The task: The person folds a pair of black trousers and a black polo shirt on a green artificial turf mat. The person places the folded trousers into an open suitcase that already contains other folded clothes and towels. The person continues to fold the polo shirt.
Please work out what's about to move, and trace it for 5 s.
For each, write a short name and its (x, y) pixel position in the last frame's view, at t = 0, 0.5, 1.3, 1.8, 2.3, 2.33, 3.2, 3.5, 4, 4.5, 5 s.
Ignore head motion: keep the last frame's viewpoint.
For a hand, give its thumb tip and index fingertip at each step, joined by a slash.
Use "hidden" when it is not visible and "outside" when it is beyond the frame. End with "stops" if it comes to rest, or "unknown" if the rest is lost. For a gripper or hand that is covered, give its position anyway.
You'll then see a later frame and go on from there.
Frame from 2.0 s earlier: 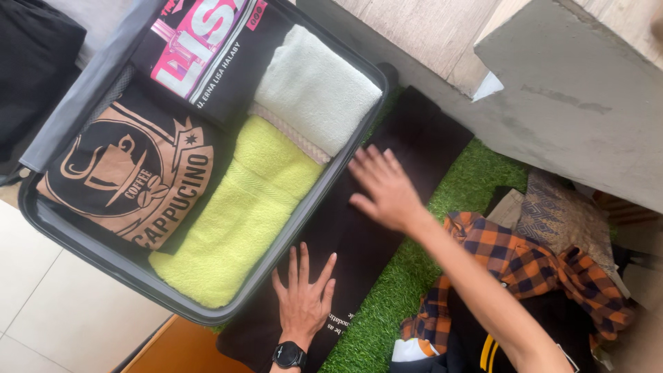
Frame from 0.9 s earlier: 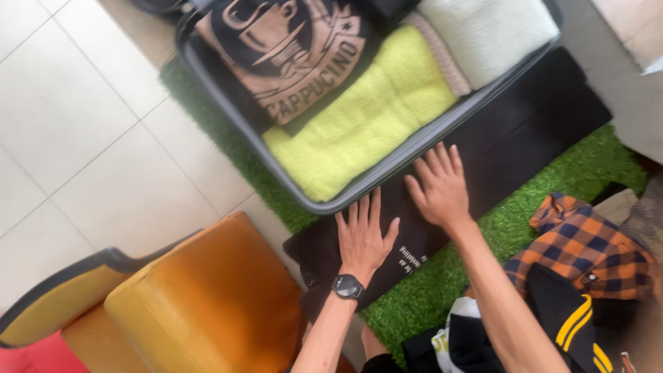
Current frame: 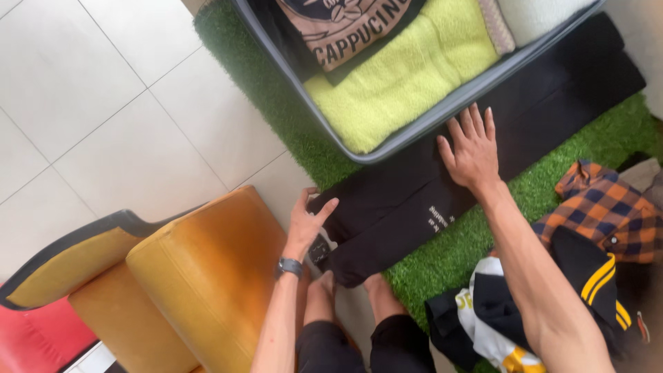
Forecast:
black garment with white lettering: (471, 157) (472, 157) (469, 153) (473, 159) (477, 169) (477, 169) (460, 167) (456, 166) (478, 156) (449, 183) (425, 192)
left hand: (334, 204)/(318, 194) (324, 206)/(326, 208) (333, 213)/(326, 194) (335, 216)/(325, 193) (380, 189)/(385, 179) (389, 186)/(394, 176) (548, 65)/(544, 41) (552, 64)/(541, 46) (607, 46)/(627, 20) (488, 121)/(496, 124) (398, 171)/(409, 165)
right hand: (440, 138)/(450, 114) (347, 227)/(361, 190) (341, 257)/(348, 233) (360, 283)/(371, 258) (424, 253)/(436, 240) (430, 247)/(443, 235) (597, 113)/(591, 121) (597, 106)/(597, 116) (635, 118)/(636, 118) (515, 199)/(529, 188) (436, 228)/(445, 217)

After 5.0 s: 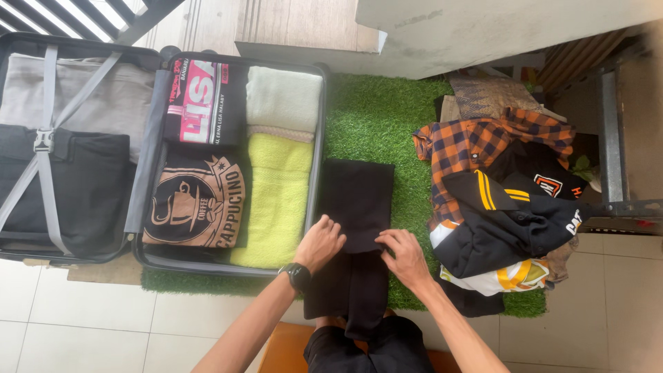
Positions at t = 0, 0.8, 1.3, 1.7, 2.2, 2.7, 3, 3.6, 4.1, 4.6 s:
black garment with white lettering: (352, 243) (356, 246) (364, 227) (369, 190) (369, 191) (370, 198) (370, 196) stops
left hand: (330, 244)/(332, 234) (334, 169)/(317, 169) (342, 141)/(335, 140) (347, 103)/(335, 94) (339, 138)/(335, 142) (337, 117)/(333, 130) (337, 112)/(332, 122) (338, 114)/(330, 120) (341, 136)/(336, 145) (337, 145)/(334, 152)
right hand: (384, 251)/(380, 241) (381, 175)/(385, 182) (396, 158)/(396, 162) (402, 116)/(407, 119) (392, 185)/(395, 190) (400, 129)/(401, 140) (400, 122)/(402, 131) (401, 138)/(401, 156) (400, 147)/(399, 163) (403, 151)/(401, 166)

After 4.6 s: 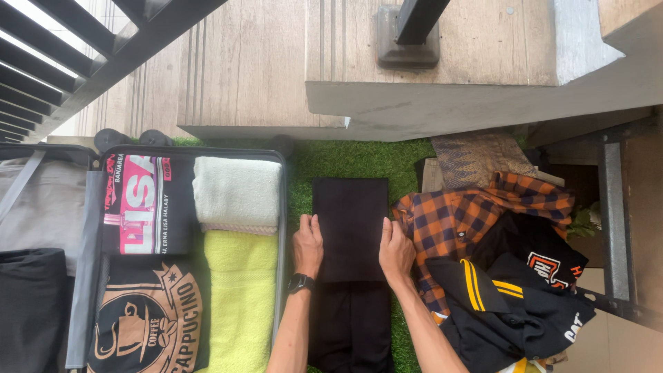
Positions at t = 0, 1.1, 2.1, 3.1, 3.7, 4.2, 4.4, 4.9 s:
black garment with white lettering: (351, 274) (352, 271) (355, 290) (354, 361) (356, 347) (356, 326) stops
left hand: (315, 217)/(313, 222) (353, 198)/(345, 173) (331, 212)/(333, 198) outside/(329, 372) (325, 354)/(313, 340) (321, 272)/(306, 269) (321, 274)/(309, 267) (313, 293)/(308, 291)
right hand: (388, 221)/(387, 233) (354, 206)/(363, 179) (389, 216)/(388, 204) outside (386, 370)/(394, 354) (387, 280)/(389, 292) (384, 278)/(389, 287) (391, 295)/(395, 300)

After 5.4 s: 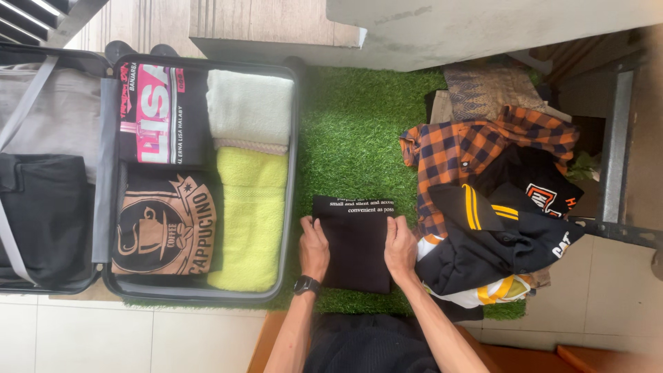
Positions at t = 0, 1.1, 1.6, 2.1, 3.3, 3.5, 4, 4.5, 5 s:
left hand: (317, 219)/(314, 220) (316, 230)/(308, 226) (349, 208)/(337, 183) (350, 209)/(336, 182) (357, 237)/(349, 209) (354, 269)/(347, 238) (326, 256)/(306, 236) (322, 237)/(309, 232) (324, 229)/(312, 224)
right hand: (390, 218)/(393, 228) (387, 238)/(399, 235) (358, 217)/(367, 192) (356, 217)/(374, 189) (359, 240)/(366, 209) (360, 272)/(368, 238) (383, 258)/(400, 235) (382, 236)/(398, 230) (376, 240)/(387, 227)

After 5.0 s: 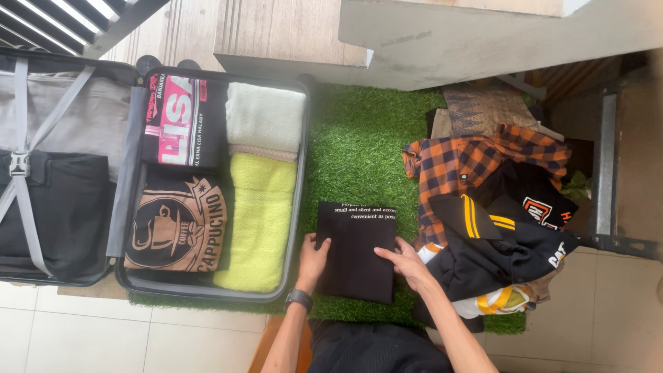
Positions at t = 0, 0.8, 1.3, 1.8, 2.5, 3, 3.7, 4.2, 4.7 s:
black garment with white lettering: (356, 251) (364, 220) stops
left hand: (328, 239)/(316, 234) (326, 240)/(327, 228) (344, 200)/(331, 183) (334, 185)/(329, 183) (351, 203)/(352, 186) (357, 199)/(345, 174) (349, 181)/(345, 177) (353, 179)/(351, 168) (362, 189)/(356, 166)
right hand: (378, 251)/(389, 240) (408, 236)/(390, 232) (399, 200)/(406, 194) (398, 185)/(404, 176) (367, 212)/(372, 189) (369, 208)/(382, 182) (379, 185)/(385, 181) (376, 179)/(382, 165) (370, 195)/(376, 173)

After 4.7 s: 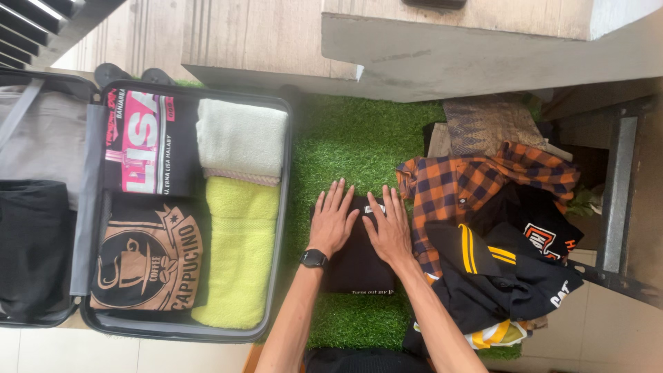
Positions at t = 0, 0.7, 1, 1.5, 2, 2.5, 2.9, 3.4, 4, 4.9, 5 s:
black garment with white lettering: (357, 246) (359, 249) (361, 270) (308, 274) (182, 256) (159, 262) (205, 240) (235, 230) (221, 229) stops
left hand: (357, 210)/(350, 184) (329, 248)/(309, 232) (337, 264)/(323, 247) (273, 260)/(260, 233) (151, 257)/(139, 239) (151, 294)/(153, 280) (169, 243)/(162, 225) (206, 211)/(199, 193) (222, 216)/(212, 184) (204, 196)/(207, 181) (211, 198)/(210, 178)
right hand: (364, 217)/(372, 192) (388, 259)/(399, 250) (390, 276)/(408, 260) (350, 289)/(367, 260) (229, 252)/(234, 220) (183, 223)/(178, 211) (262, 238)/(264, 218) (276, 241)/(294, 223) (241, 212)/(265, 184) (253, 205)/(285, 177) (253, 201)/(284, 176)

